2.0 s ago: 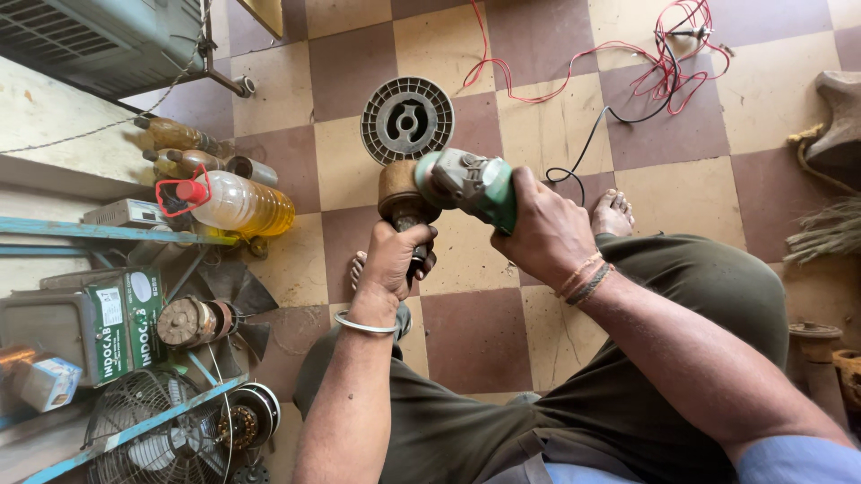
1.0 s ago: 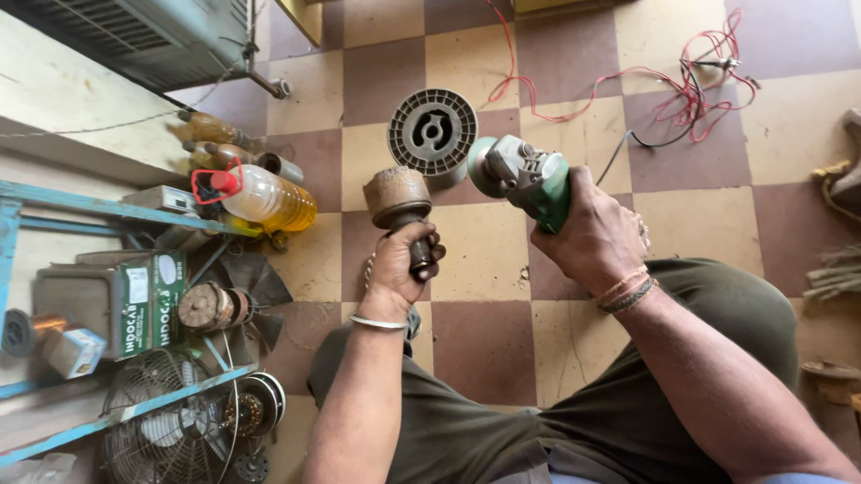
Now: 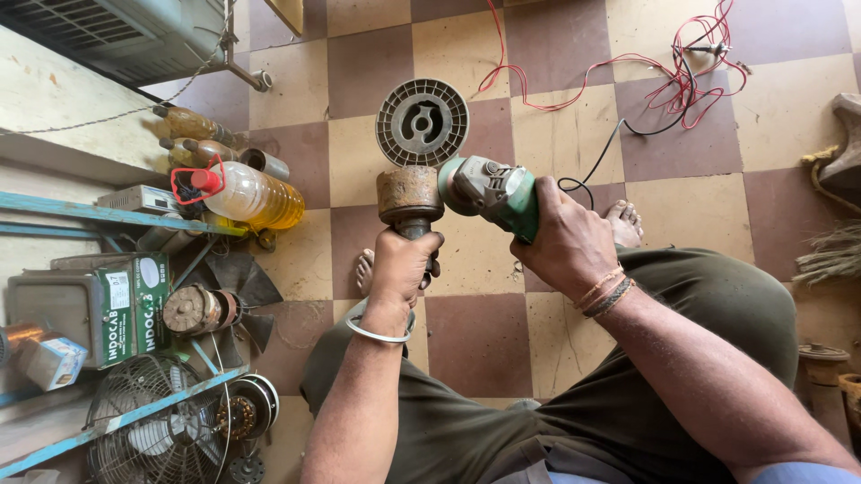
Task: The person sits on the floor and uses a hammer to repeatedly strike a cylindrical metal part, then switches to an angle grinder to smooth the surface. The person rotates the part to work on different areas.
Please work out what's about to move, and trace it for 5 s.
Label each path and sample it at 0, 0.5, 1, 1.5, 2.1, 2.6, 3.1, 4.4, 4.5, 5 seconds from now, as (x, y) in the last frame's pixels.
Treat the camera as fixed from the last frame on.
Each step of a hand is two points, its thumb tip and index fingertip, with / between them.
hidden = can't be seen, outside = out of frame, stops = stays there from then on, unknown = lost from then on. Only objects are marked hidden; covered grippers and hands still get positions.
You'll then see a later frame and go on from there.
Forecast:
rusty cylindrical metal rotor with shaft: (410, 203) (410, 205) (410, 203) (408, 203) (414, 203) (408, 200) (406, 201) (403, 198) (405, 196) (382, 203)
green angle grinder: (502, 195) (493, 192) (493, 198) (495, 199) (492, 195) (496, 201) (492, 198) (497, 198) (499, 198) (538, 174)
left hand: (440, 239)/(432, 244) (432, 242)/(426, 250) (431, 241)/(425, 248) (428, 239)/(420, 246) (437, 240)/(432, 246) (433, 234)/(430, 243) (435, 229)/(426, 235) (430, 229)/(425, 234) (430, 227)/(424, 231) (426, 223)/(412, 220)
right hand: (517, 238)/(539, 192) (510, 241)/(532, 193) (512, 241)/(530, 196) (513, 243)/(530, 197) (513, 241)/(532, 196) (514, 243)/(532, 197) (511, 243)/(528, 198) (516, 245)/(535, 198) (515, 244)/(536, 198) (543, 224)/(575, 178)

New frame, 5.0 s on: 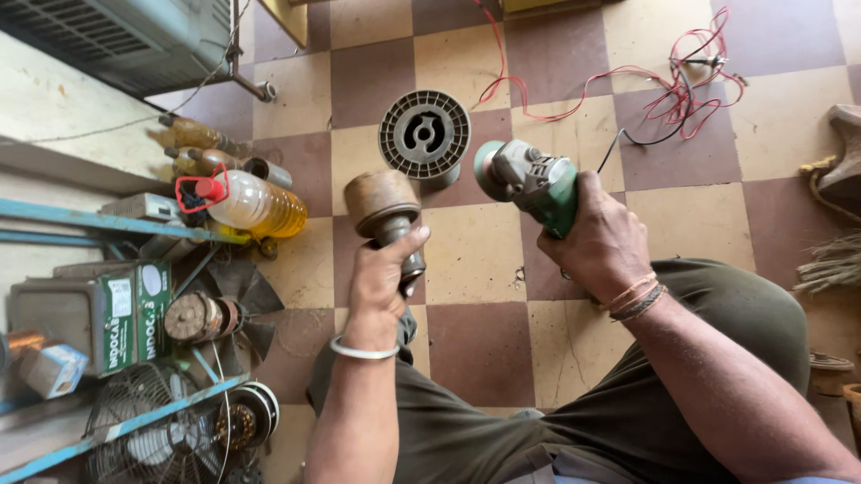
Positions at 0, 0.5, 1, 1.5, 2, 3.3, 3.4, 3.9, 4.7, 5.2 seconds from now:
rusty cylindrical metal rotor with shaft: (385, 212) (399, 210) (418, 215) (415, 217) (412, 219) (408, 220) stops
green angle grinder: (540, 184) (527, 190) (512, 200) (507, 204) (500, 205) (497, 215) (488, 213) (484, 213) (478, 212) (486, 211)
left hand: (429, 233)/(415, 230) (435, 231)/(429, 231) (442, 243)/(437, 247) (446, 244)/(444, 246) (447, 247)/(444, 252) (442, 247)/(439, 254) stops
right hand: (545, 234)/(576, 189) (537, 239)/(564, 194) (523, 251)/(549, 202) (520, 248)/(543, 204) (517, 253)/(539, 207) (514, 256)/(534, 212) (509, 258)/(529, 213) (508, 256)/(525, 208) (499, 257)/(519, 210) (506, 255)/(525, 209)

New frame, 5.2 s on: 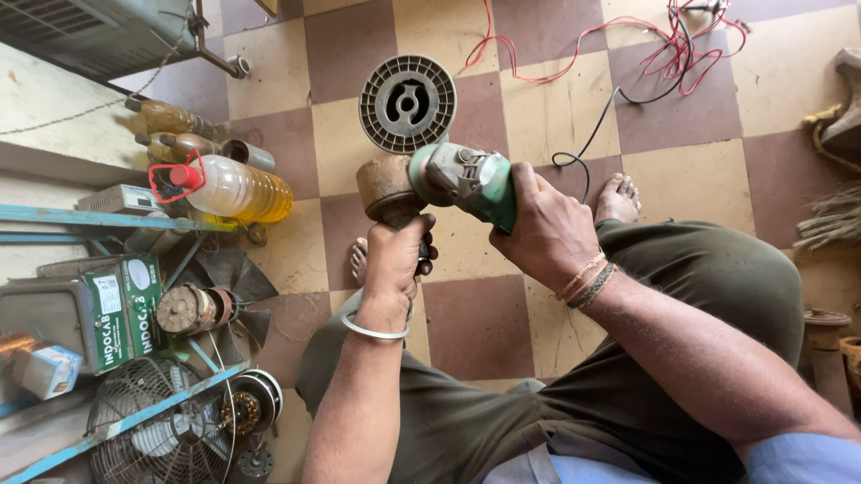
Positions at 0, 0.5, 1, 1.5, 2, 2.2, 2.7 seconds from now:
rusty cylindrical metal rotor with shaft: (390, 196) (363, 183) (384, 178) (404, 184) (415, 192) (416, 194) (406, 195)
green angle grinder: (475, 183) (516, 157) (519, 153) (508, 167) (499, 168) (494, 174) (489, 179)
left hand: (430, 218)/(427, 224) (408, 211)/(405, 199) (418, 201)/(412, 200) (431, 211)/(428, 214) (450, 219)/(443, 225) (451, 221)/(443, 231) (432, 223)/(417, 227)
right hand: (499, 229)/(517, 179) (528, 209)/(556, 161) (530, 206)/(560, 158) (520, 221)/(547, 169) (516, 223)/(541, 174) (512, 225)/(535, 177) (508, 227)/(528, 181)

